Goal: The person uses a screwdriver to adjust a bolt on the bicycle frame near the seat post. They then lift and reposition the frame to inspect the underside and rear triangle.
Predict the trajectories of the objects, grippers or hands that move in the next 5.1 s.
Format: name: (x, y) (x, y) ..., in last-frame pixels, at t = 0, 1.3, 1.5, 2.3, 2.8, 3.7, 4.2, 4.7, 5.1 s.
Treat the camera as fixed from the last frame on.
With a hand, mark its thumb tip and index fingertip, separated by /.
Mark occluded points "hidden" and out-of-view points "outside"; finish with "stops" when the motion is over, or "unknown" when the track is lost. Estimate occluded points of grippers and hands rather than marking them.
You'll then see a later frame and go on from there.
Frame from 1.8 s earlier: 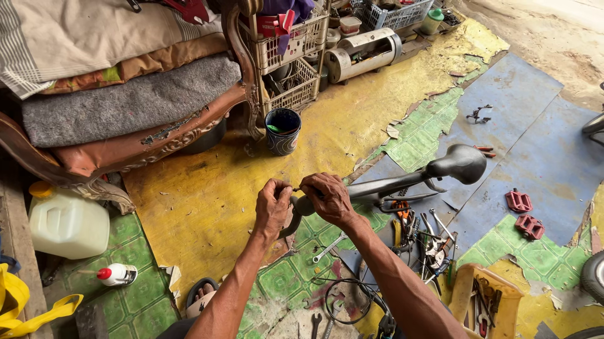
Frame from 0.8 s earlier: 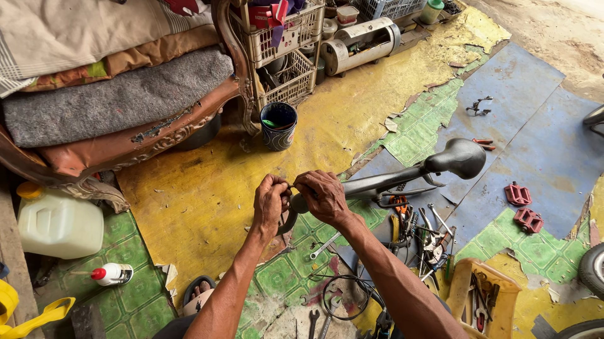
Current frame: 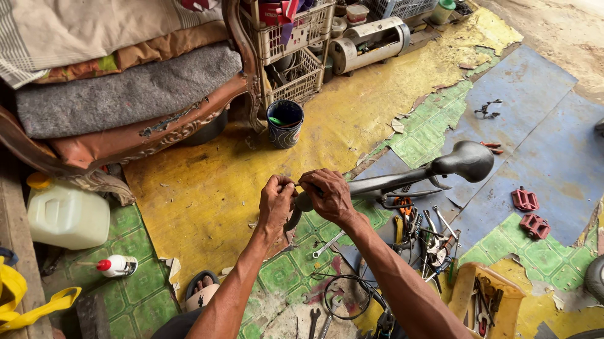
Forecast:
L-shaped metal hex key: (293, 186) (305, 183) (304, 184) (304, 189) (299, 184) (289, 173) (297, 186) (292, 184) (291, 185)
left hand: (292, 183)/(292, 182) (306, 181)/(304, 182) (306, 183)/(304, 183) (302, 179)/(309, 182) (298, 182)/(299, 186) (295, 178)/(294, 181) (294, 185)/(301, 178) (295, 186)/(297, 179) (294, 188)/(295, 184)
right hand: (304, 186)/(303, 182) (313, 201)/(318, 177) stops

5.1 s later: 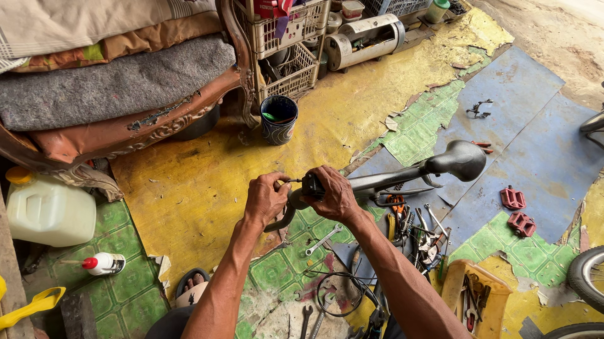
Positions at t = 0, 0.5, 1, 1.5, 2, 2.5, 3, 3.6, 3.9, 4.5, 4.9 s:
L-shaped metal hex key: (285, 182) (285, 181) (283, 174) (295, 169) (293, 186) (288, 183) (285, 180) (283, 165) (294, 171) (291, 183) (285, 181)
left hand: (288, 185)/(289, 181) (289, 180)/(287, 177) (288, 178)/(276, 170) (290, 178)/(293, 170) (290, 180)/(290, 179) (286, 185)/(289, 178) (285, 176)/(279, 177) (289, 175)/(287, 171) (290, 179)/(294, 173) (290, 186)/(290, 193) (284, 187)/(282, 194)

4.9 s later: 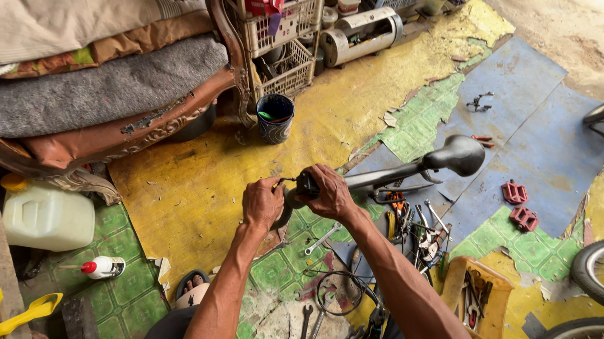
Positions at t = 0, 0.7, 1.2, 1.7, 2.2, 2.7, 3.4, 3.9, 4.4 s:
L-shaped metal hex key: (282, 181) (280, 171) (291, 171) (289, 185) (284, 181) (275, 229) (265, 284) (257, 239) (248, 185)
left hand: (281, 186)/(280, 194) (284, 176)/(276, 175) (286, 181)/(293, 169) (287, 179)/(287, 191) (281, 186)/(283, 179) (280, 184)/(287, 189) (258, 285)/(254, 276) (268, 289)/(265, 276) (248, 193)/(240, 187)

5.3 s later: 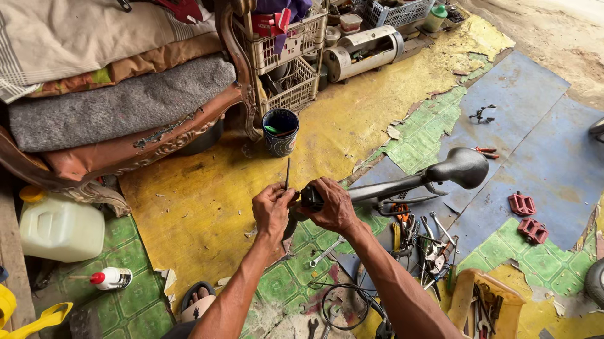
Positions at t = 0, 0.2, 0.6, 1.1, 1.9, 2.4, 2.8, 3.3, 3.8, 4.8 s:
L-shaped metal hex key: (288, 175) (287, 175) (291, 191) stops
left hand: (293, 189)/(289, 184) (292, 191)/(290, 187) (293, 193)/(293, 191) (285, 190)/(292, 186) (288, 194)/(289, 190) (292, 188)/(290, 182) (288, 196)/(299, 193) (289, 201)/(292, 193) (286, 192)/(285, 190) (288, 194)/(288, 188)

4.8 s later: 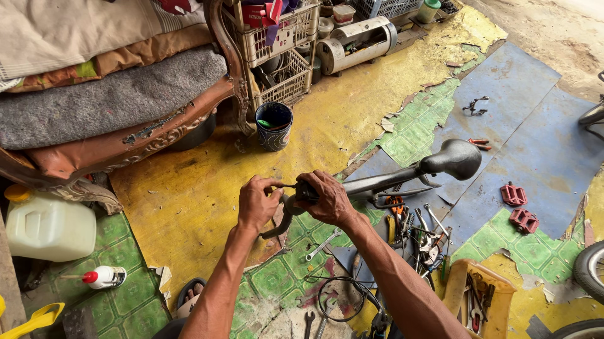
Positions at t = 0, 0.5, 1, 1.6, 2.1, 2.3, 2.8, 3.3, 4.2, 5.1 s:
L-shaped metal hex key: (282, 186) (287, 166) (284, 186) (287, 183) (285, 188) (280, 175) (286, 188) (285, 185) (286, 177) (287, 172)
left hand: (283, 188)/(283, 182) (286, 178)/(281, 169) (279, 178)/(284, 195) (284, 190)/(294, 183) (280, 185)/(267, 208) (281, 174)/(285, 180) (286, 183)/(287, 207) (281, 176)/(288, 197) (286, 183)/(286, 187) (288, 179)/(292, 183)
right hand: (297, 205)/(299, 179) (297, 205)/(303, 181) (298, 203)/(303, 180) (297, 204)/(303, 181) (296, 205)/(302, 182) (296, 205)/(303, 182) (297, 204)/(302, 183) (297, 203)/(302, 181) (296, 203)/(303, 181) (312, 202)/(315, 178)

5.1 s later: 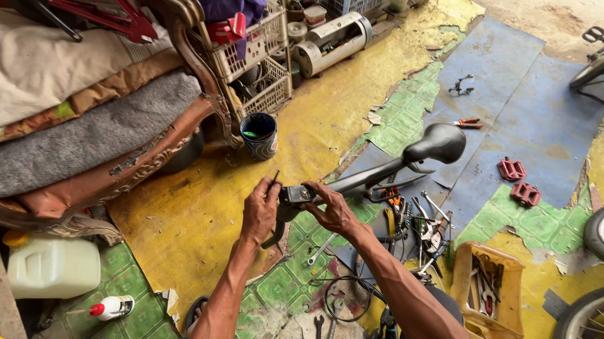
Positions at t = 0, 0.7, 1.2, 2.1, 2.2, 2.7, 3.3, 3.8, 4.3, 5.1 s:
L-shaped metal hex key: (275, 180) (259, 188) (267, 185) (276, 193) (276, 193) (275, 192) (276, 197) (275, 205) (279, 224) (266, 207)
left hand: (276, 187)/(281, 190) (266, 193)/(265, 191) (274, 192)/(274, 188) (281, 199)/(280, 191) (282, 200)/(281, 191) (280, 198)/(278, 190) (283, 203)/(282, 195) (272, 194)/(273, 194) (280, 205)/(284, 222) (260, 194)/(266, 207)

